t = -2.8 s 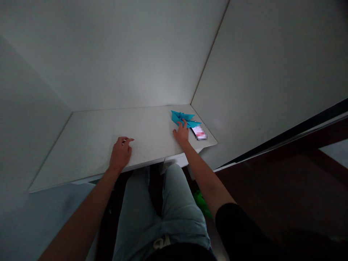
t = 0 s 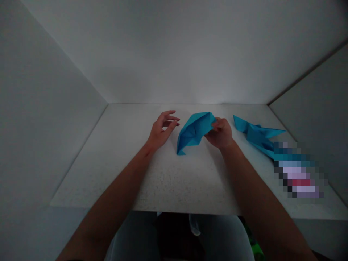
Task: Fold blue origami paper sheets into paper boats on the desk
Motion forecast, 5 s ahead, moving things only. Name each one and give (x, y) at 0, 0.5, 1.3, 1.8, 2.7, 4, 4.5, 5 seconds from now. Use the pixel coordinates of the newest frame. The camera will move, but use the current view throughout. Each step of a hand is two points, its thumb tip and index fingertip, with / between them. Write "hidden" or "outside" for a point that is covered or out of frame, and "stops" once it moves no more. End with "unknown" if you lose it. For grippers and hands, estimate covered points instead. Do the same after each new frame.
blue origami paper boat / sheet: (194, 130) (187, 141) (181, 143) (184, 145) (183, 136) (163, 127) (163, 120) (176, 124)
left hand: (177, 122)/(176, 113) (181, 126)/(182, 116) (175, 123)/(174, 123) (182, 131)/(179, 124) (161, 113)/(165, 115) unknown
right hand: (208, 119)/(216, 129) (196, 118)/(201, 124) (186, 125)/(189, 122) (185, 129)/(185, 123) (191, 121)/(191, 122) (185, 131)/(179, 121) (183, 131)/(180, 126) (208, 118)/(206, 113)

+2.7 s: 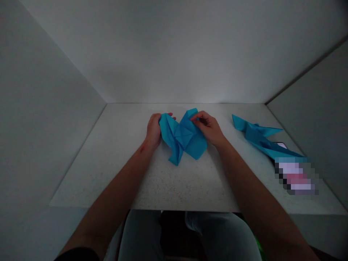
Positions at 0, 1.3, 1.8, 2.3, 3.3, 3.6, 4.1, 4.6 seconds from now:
blue origami paper boat / sheet: (183, 135) (164, 127) (163, 120) (176, 124) (180, 134) (178, 135) (178, 140) (177, 154)
right hand: (191, 120)/(191, 121) (186, 131)/(179, 120) (184, 131)/(180, 125) (208, 117)/(206, 112) (202, 127)/(201, 113) (184, 128)/(178, 119) (185, 130)/(180, 121) (183, 133)/(178, 131)

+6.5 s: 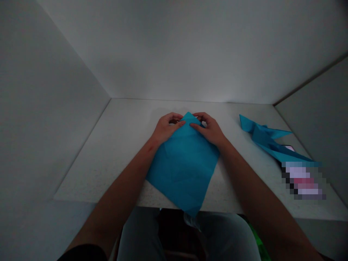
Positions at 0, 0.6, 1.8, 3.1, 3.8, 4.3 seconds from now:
blue origami paper boat / sheet: (185, 162) (186, 163) (180, 154) (187, 144) (187, 126) (185, 118)
left hand: (185, 122)/(182, 119) (187, 122)/(184, 123) (177, 112)/(173, 117) (169, 105)/(164, 113) (170, 106)/(167, 114) (163, 102)/(163, 107)
right hand: (191, 124)/(191, 116) (191, 121)/(193, 122) (195, 119)/(197, 121) (209, 109)/(213, 117) (211, 108)/(209, 113) (203, 115)/(200, 116)

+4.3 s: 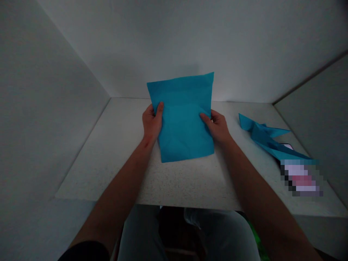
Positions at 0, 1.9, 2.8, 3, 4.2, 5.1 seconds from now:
blue origami paper boat / sheet: (184, 117) (120, 137) stops
blue origami paper boat / sheet: (284, 153) (284, 153) (189, 135) (187, 135) (189, 125) (191, 124)
left hand: (162, 102)/(162, 106) (215, 174)/(212, 164) unknown
right hand: (202, 113)/(199, 115) (133, 142)/(133, 134) (196, 132)/(190, 131) (186, 129)/(181, 129) (195, 118)/(193, 123) (191, 120)/(193, 119)

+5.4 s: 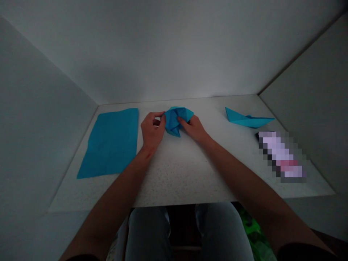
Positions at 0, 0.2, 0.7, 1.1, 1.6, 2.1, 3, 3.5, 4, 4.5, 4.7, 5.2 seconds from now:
blue origami paper boat / sheet: (177, 120) (175, 118) (179, 113) (177, 117) (174, 124) (173, 124) (173, 122) (174, 123) (175, 121) (172, 125) (171, 126) (175, 118)
left hand: (164, 116)/(164, 114) (166, 117)/(161, 109) (166, 115)/(166, 113) (163, 116)/(157, 106) (173, 121)/(171, 116) (168, 116)/(166, 119) (154, 106)/(158, 111) (163, 110)/(158, 113) (165, 115)/(164, 114) (164, 112)/(160, 109) (165, 113)/(163, 110) (148, 106)/(147, 110)
right hand: (177, 117)/(178, 121) (179, 114)/(180, 123) (186, 108)/(183, 115) (183, 112)/(184, 118) (179, 116)/(175, 113) (180, 113)/(177, 118) (189, 106)/(186, 108) (189, 108)/(185, 106) (190, 106)/(188, 105) (183, 112)/(180, 111) (181, 115)/(177, 114) (200, 99)/(194, 105)

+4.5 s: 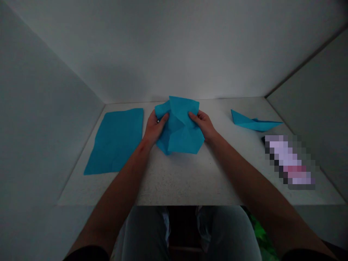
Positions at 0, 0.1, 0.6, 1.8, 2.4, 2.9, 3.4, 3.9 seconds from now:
blue origami paper boat / sheet: (179, 127) (179, 128) (182, 119) (190, 150) (183, 145) (181, 146) (180, 145) (185, 145)
left hand: (169, 113)/(165, 110) (171, 114)/(168, 110) (154, 106)/(152, 110) (131, 103)/(137, 112) (179, 133)/(175, 119) (182, 134)/(175, 118) (186, 140)/(175, 118) (186, 146)/(176, 118)
right hand: (189, 113)/(185, 112) (187, 117)/(182, 115) (206, 101)/(199, 106) (205, 119)/(205, 122) (197, 121)/(197, 116) (213, 194)/(211, 170) (203, 187)/(199, 171) (186, 120)/(191, 111)

